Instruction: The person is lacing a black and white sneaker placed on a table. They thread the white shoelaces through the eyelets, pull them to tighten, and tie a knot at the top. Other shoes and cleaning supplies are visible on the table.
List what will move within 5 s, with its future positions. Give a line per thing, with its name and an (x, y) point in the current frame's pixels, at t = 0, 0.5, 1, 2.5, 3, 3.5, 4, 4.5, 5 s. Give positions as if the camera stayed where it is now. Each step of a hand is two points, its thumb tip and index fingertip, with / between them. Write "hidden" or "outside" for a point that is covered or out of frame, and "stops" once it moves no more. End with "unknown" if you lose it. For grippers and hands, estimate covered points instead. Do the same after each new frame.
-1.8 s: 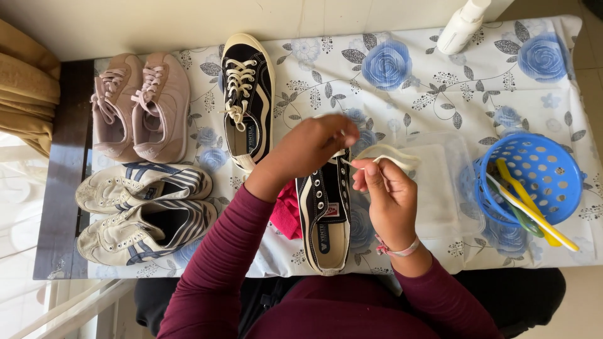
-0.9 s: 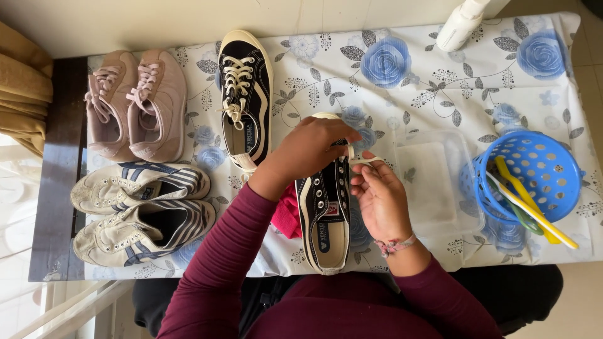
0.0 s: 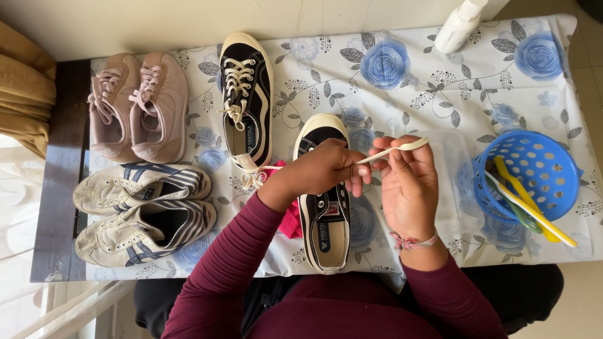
white shoelace: (379, 155) (390, 152) (379, 167) (388, 150) (364, 162) (337, 155) (322, 156) (318, 156) (298, 162)
left hand: (370, 173)/(365, 183) (374, 178)/(381, 166) (379, 164)/(384, 164) (385, 167)/(382, 156) (361, 203)/(346, 186) (331, 176)/(316, 163) (308, 174)/(304, 157) (306, 171)/(304, 161) (277, 150)/(282, 147)
right hand: (395, 151)/(397, 143) (382, 158)/(378, 174) (344, 191)/(351, 183) (398, 151)/(386, 140) (391, 143)/(382, 139) (348, 159)/(346, 155) (324, 169)/(325, 166) (318, 170)/(319, 168) (311, 172)/(308, 161)

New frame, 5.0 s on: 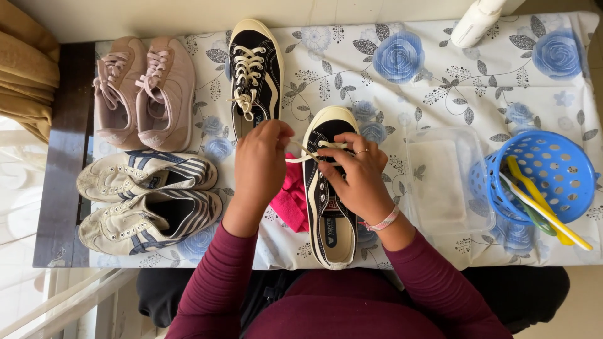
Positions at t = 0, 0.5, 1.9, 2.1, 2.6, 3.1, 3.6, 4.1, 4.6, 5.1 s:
white shoelace: (309, 154) (324, 144) (312, 157) (312, 158) (331, 150) (331, 148) (331, 148) (326, 148) stops
left hand: (288, 142)/(293, 139) (331, 166)/(334, 160) (293, 161)/(298, 170) (299, 170)/(298, 191) (320, 162)/(321, 154) (315, 163)/(311, 165) (318, 161)/(315, 163) (319, 164)/(317, 165) (317, 165)/(312, 167) (312, 165)/(310, 164)
right hand: (323, 165)/(320, 154) (326, 139)/(325, 145) (345, 153)/(332, 131) (351, 157)/(341, 146) (359, 157)/(349, 152) (335, 166)/(337, 162) stops

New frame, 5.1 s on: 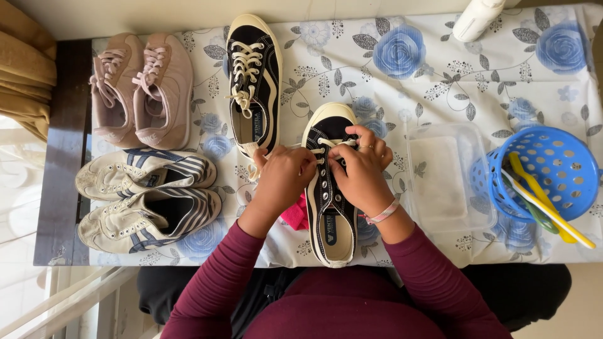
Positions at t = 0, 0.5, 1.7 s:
white shoelace: (325, 147) (327, 151) (298, 155)
left hand: (312, 163)/(309, 162) (311, 165)/(308, 166) (320, 175)/(309, 168)
right hand: (331, 163)/(337, 158) (344, 150)/(345, 149) (317, 149)/(319, 157)

